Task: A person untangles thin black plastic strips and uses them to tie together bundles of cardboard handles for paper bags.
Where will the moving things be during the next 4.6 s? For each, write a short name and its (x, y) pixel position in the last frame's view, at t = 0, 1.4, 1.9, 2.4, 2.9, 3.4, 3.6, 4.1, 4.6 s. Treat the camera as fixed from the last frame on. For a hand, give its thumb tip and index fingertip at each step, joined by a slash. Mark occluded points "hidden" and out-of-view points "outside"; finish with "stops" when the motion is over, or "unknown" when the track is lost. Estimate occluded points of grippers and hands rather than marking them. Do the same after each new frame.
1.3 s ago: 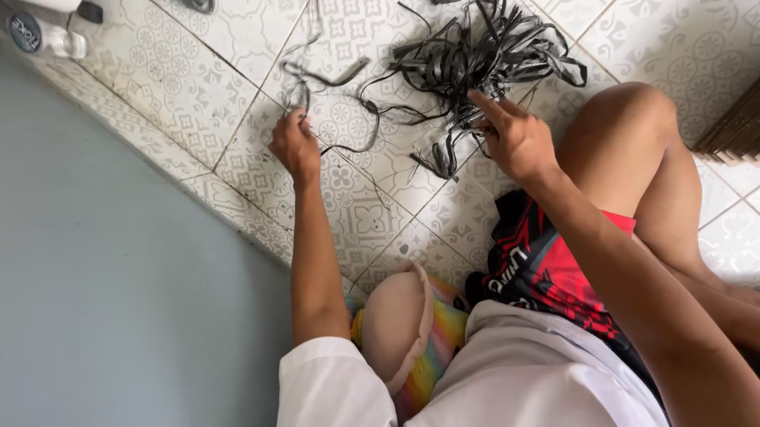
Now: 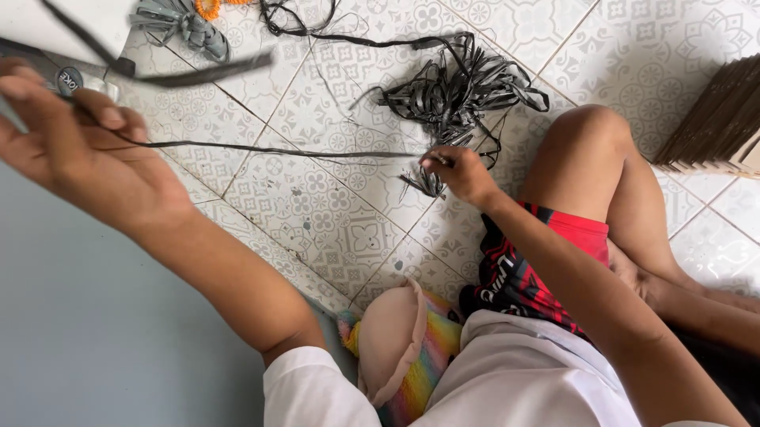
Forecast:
single thin black plastic strip: (237, 147) (382, 111) (422, 108) (468, 103) (437, 84) (461, 122) (463, 132) (467, 135) (470, 142)
small metal scissors: (442, 159) (446, 156) (523, 129) (468, 219) (551, 184) (552, 134) (546, 140) (559, 142) (554, 145)
left hand: (14, 91)/(0, 69) (371, 134)/(383, 95) (355, 130)/(351, 94) (466, 101)/(482, 93) (429, 106)/(452, 85) (450, 145)/(467, 132) (454, 152)/(469, 143) (455, 152)/(471, 142) (462, 147)/(457, 133)
right hand: (424, 165)/(422, 164) (416, 178)/(408, 167) (467, 114)/(460, 108) (441, 179)/(434, 179) (521, 158)/(484, 169) (477, 129)/(479, 108) (480, 136)/(478, 114) (482, 138)/(485, 120) (473, 149)/(478, 137)

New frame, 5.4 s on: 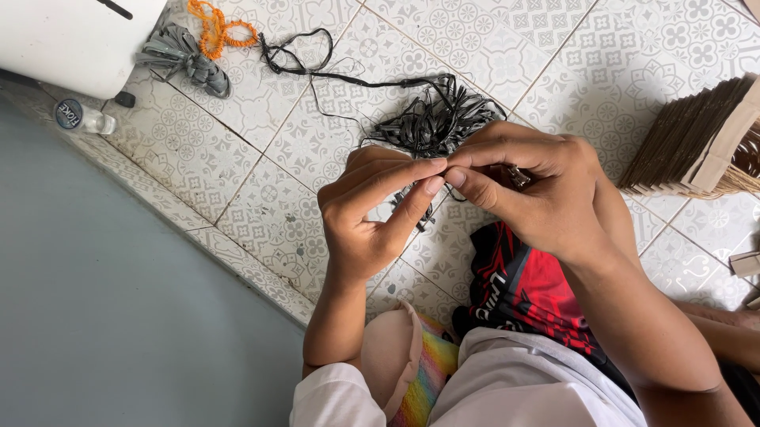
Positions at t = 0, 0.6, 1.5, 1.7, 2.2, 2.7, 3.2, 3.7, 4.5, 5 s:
single thin black plastic strip: (445, 172) (442, 170) (436, 171) (436, 169) (432, 169) (425, 169) (415, 169) (343, 155) (352, 177) (357, 185)
small metal scissors: (518, 177) (517, 176) (510, 174) (512, 173) (508, 172) (501, 172) (527, 139) (531, 108) (446, 181) (415, 214)
left hand: (437, 180)/(436, 166) (436, 180)/(434, 161) (426, 176)/(424, 167) (430, 178)/(425, 166) (420, 179)/(419, 167) (415, 179)/(413, 167) (353, 154)/(348, 143) (247, 150)/(240, 143) (306, 159)/(289, 146) (306, 164)/(293, 150)
right hand: (452, 183)/(451, 167) (454, 184)/(451, 163) (448, 181)/(445, 169) (450, 175)/(447, 163) (442, 175)/(443, 163) (440, 184)/(439, 171) (475, 139)/(469, 132) (497, 106)/(493, 110) (402, 200)/(396, 146) (377, 244)/(374, 185)

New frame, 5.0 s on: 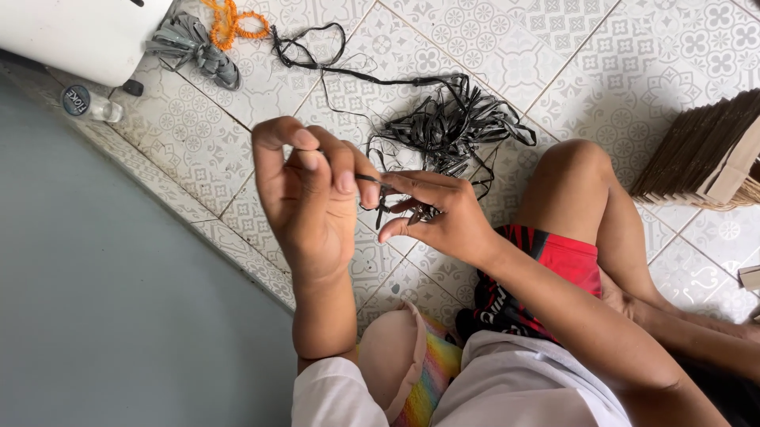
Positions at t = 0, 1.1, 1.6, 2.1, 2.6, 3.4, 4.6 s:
single thin black plastic strip: (368, 179) (202, 189) (179, 182) (168, 161) (439, 188) (522, 111) (420, 205)
small metal scissors: (423, 211) hidden hidden hidden (481, 196) (684, 39) hidden
right hand: (384, 240)/(383, 180) (472, 175)/(480, 177) (510, 122)/(516, 128) (525, 83)/(530, 81) (455, 193)/(433, 161) (647, 27)/(633, 34) (457, 234)/(459, 228)

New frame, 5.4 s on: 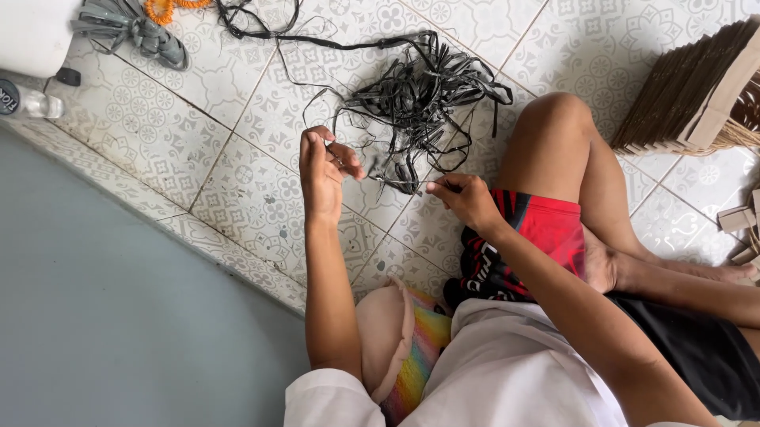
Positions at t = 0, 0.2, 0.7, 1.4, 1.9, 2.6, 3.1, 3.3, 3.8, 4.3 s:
single thin black plastic strip: (392, 180) (377, 184) (362, 173) (370, 172) (370, 162) (400, 153) (387, 154) (396, 160) (403, 162) (404, 168)
small metal scissors: hidden hidden (453, 209) (430, 193) (405, 164) (425, 156) (448, 190) (446, 195) (439, 188) (440, 186)
left hand: (311, 133)/(326, 139) (324, 133)/(340, 138) (329, 130)/(348, 133) (336, 127)/(356, 133) (326, 131)/(343, 129) (400, 167)/(406, 146) (404, 180)/(408, 135) (411, 187)/(418, 142) (417, 189)/(427, 147) (421, 179)/(427, 161)
right hand: (431, 187)/(435, 198) (436, 189)/(446, 174) (450, 208)/(438, 199) (419, 206)/(421, 182) (380, 172)/(401, 160) (412, 175)/(419, 156) (446, 212)/(434, 193) (445, 217)/(430, 202) (446, 211)/(433, 203) (444, 209)/(427, 196)

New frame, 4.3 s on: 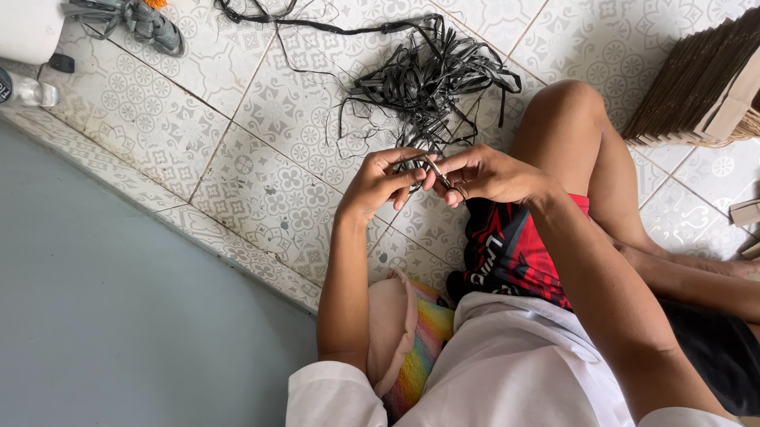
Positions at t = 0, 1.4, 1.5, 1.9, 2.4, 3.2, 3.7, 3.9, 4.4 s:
tangled pile of black plastic strips: (430, 78) (314, 96) (305, 103) (296, 74) stops
single thin black plastic strip: (406, 161) (147, 241) (165, 211) (260, 165) (508, 126) (637, 159) (593, 148) (587, 153) (583, 159)
small metal scissors: (443, 179) hidden hidden (392, 125) (391, 118) (390, 106) stops
left hand: (423, 173)/(430, 154) (39, 272)/(45, 258) (94, 227)/(79, 217) (234, 157)/(246, 141) (538, 76)/(555, 69) (575, 116)/(564, 119) (528, 104)/(522, 103) (514, 110)/(511, 108) (512, 91)/(511, 89)
right hand: (447, 203)/(430, 190) (355, 129)/(348, 91) (362, 126)/(359, 98) (416, 124)/(414, 132) (491, 153)/(475, 151) (702, 210)/(693, 215) (650, 195)/(641, 198) (639, 202)/(636, 202) (643, 222)/(644, 225)

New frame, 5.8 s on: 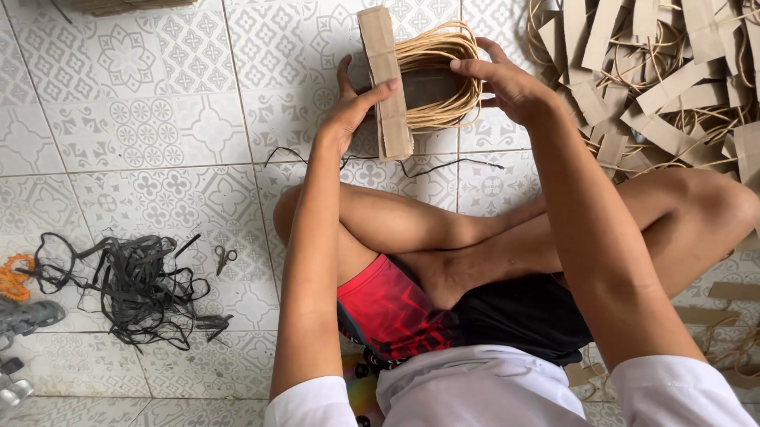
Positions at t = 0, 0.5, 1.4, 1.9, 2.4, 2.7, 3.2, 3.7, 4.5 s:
single thin black plastic strip: (401, 166) (401, 166) (401, 166) (401, 166) (411, 155) (417, 116) (327, 122) stops
stack of cardboard bag handles: (410, 81) (425, 72) (418, 77) (412, 72) (398, 72) (401, 97) (405, 117) (424, 99) (420, 115)
left hand: (396, 87)/(345, 58) (408, 78)/(382, 33) (398, 80)/(377, 35) (390, 68)/(370, 26) (373, 62)/(373, 42) (377, 108)/(366, 83) (384, 107)/(363, 73) (410, 99)/(389, 55) (407, 108)/(382, 70)
right hand: (460, 69)/(472, 42) (475, 59)/(459, 53) (538, 30)/(489, 13) (409, 177)/(406, 155) (422, 163)/(422, 160) (436, 149)/(441, 133) (474, 134)/(470, 117) (441, 109)/(438, 113) (429, 128)/(431, 117)

